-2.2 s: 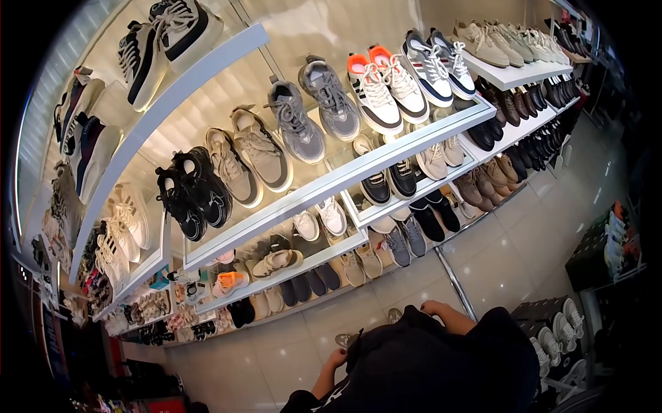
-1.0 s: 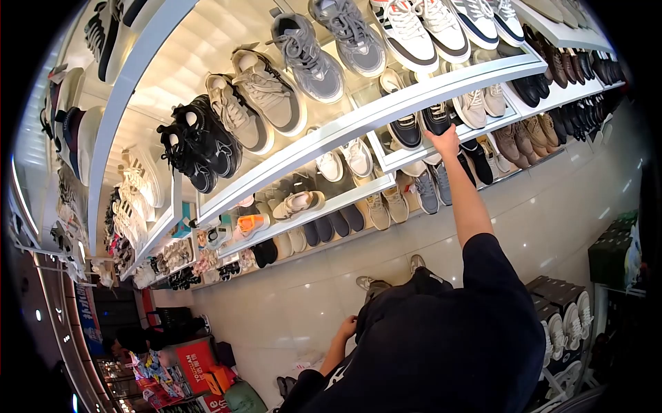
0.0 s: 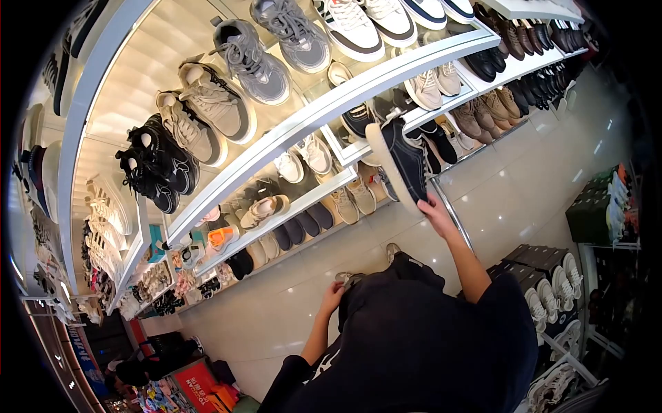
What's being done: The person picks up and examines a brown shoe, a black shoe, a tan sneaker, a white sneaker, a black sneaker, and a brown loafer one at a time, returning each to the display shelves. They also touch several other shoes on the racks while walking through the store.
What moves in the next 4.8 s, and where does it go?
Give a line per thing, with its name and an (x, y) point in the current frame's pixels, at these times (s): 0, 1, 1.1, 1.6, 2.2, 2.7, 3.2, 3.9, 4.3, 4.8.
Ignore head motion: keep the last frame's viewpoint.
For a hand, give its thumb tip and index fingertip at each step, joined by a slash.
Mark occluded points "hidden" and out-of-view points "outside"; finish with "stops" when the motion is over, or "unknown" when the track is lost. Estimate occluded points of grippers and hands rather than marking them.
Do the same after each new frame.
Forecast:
black sneaker with beige sole: (399, 163) (322, 269) (323, 267) (333, 263) (329, 269) (334, 265) (333, 264) (353, 259) stops
left hand: (344, 287)/(343, 282) (316, 285)/(313, 266) (320, 285)/(317, 264) (329, 283)/(324, 258) (331, 292)/(322, 269) (338, 288)/(331, 265) (339, 286)/(329, 261) (353, 288)/(334, 254) stops
right hand: (419, 202)/(415, 193) (344, 261)/(333, 241) (342, 263)/(331, 243) (352, 267)/(353, 254) (374, 243)/(367, 235) (365, 254)/(368, 250) (363, 244)/(374, 257) (369, 247)/(390, 253) (372, 247)/(388, 255) (374, 243)/(379, 249)

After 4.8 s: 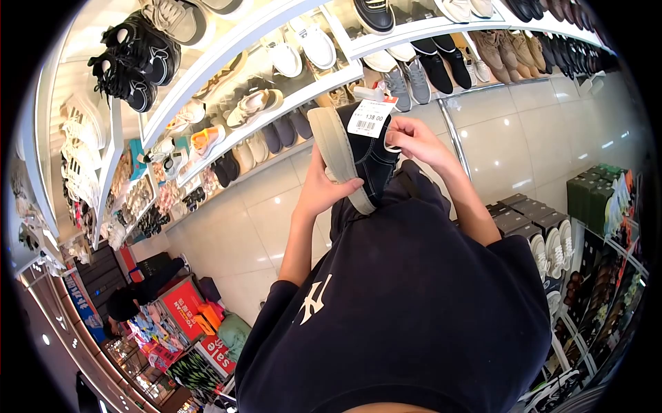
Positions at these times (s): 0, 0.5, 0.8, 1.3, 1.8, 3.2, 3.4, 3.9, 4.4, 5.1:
black sneaker with beige sole: (355, 157) (363, 154) (358, 152) (335, 153) (334, 157) (417, 54) (434, 21) outside (409, 2) (406, 4)
left hand: (359, 184)/(337, 140) (364, 182)/(345, 136) (357, 173)/(337, 134) (339, 174)/(330, 149) (334, 180)/(328, 153) (332, 193)/(331, 192) (322, 246)/(318, 248) (330, 228)/(327, 225) (328, 215)/(325, 214) (329, 197)/(329, 197)
right hand: (387, 133)/(391, 142) (393, 146)/(378, 139) (391, 137)/(375, 124) (400, 129)/(384, 117) (380, 145)/(372, 131) (432, 102)/(444, 85) (435, 53)/(451, 43) (410, 3)/outside (409, 19)/(431, 10) (443, 176)/(446, 177)

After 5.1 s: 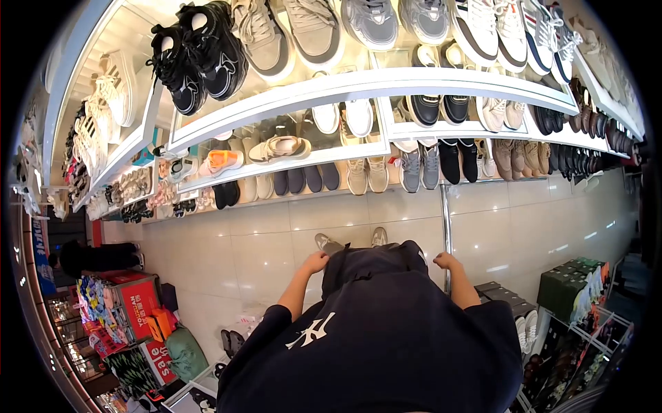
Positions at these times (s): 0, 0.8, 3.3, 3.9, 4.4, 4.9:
left hand: (328, 259)/(327, 258) (284, 278)/(287, 277) unknown
right hand: (432, 262)/(435, 263) (340, 230)/(344, 228) unknown

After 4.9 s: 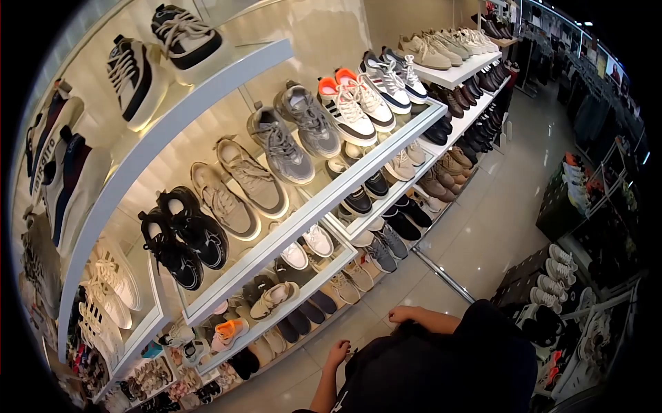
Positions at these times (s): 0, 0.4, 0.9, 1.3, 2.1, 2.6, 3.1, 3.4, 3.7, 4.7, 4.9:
left hand: (347, 343)/(349, 343) (415, 276)/(417, 276) (483, 215)/(484, 218) (480, 134)/(483, 136) (476, 103)/(479, 105) (533, 127)/(533, 129) (540, 127)/(540, 130) (527, 95)/(528, 96) (505, 57)/(506, 56) (492, 54)/(494, 57) (494, 52)/(496, 56)
right hand: (389, 321)/(389, 319) (449, 300)/(449, 300) (454, 334)/(453, 336) (484, 278)/(483, 283) (523, 62)/(525, 61) (542, 75)/(543, 74) (540, 86)/(537, 80) (524, 67)/(522, 64) (504, 48)/(503, 44) (493, 49)/(492, 41) (493, 49)/(490, 40)

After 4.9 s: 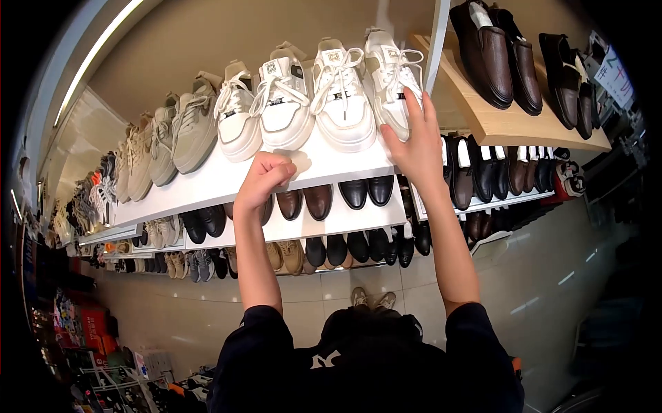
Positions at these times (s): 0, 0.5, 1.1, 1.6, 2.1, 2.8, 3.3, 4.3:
white sneaker with tan side panels: (393, 83) (388, 85) (388, 88) (394, 88) (414, 134) (319, 251) (312, 256) (419, 194)
left hand: (292, 167)/(275, 185) (295, 170)/(276, 184) (294, 168)/(276, 183) (294, 165)/(274, 182) (299, 203)/(317, 172) (305, 290)/(328, 266) (297, 288)/(322, 264) (379, 290)/(379, 227)
right hand: (389, 130)/(410, 93) (383, 130)/(409, 102) (381, 131)/(406, 102) (397, 122)/(422, 92) (418, 240)/(460, 177) (356, 307)/(356, 298) (363, 293)/(363, 286) (379, 295)/(398, 253)

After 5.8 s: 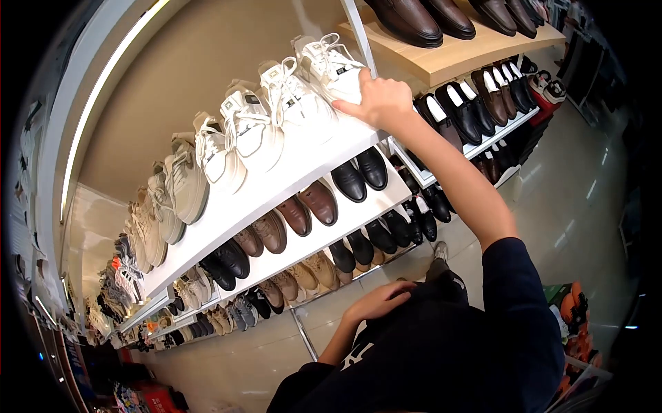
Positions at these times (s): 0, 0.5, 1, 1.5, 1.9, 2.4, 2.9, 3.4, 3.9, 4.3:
brown leather loafer: (450, 14) (450, 14) (450, 14) (450, 14) (450, 14) (450, 14) outside (506, 81) (476, 250) (504, 262)
left hand: (408, 296)/(414, 286) (409, 261)/(412, 255) (464, 243)/(463, 239) (478, 249)/(478, 246) (455, 282)/(451, 280) (438, 288)/(436, 288) (440, 299)/(436, 298) (493, 236)/(468, 212) (494, 264)/(470, 245) (505, 264)/(493, 240)
right hand: (338, 105)/(371, 75) (364, 107)/(374, 78) (636, 254)/(627, 262) unknown

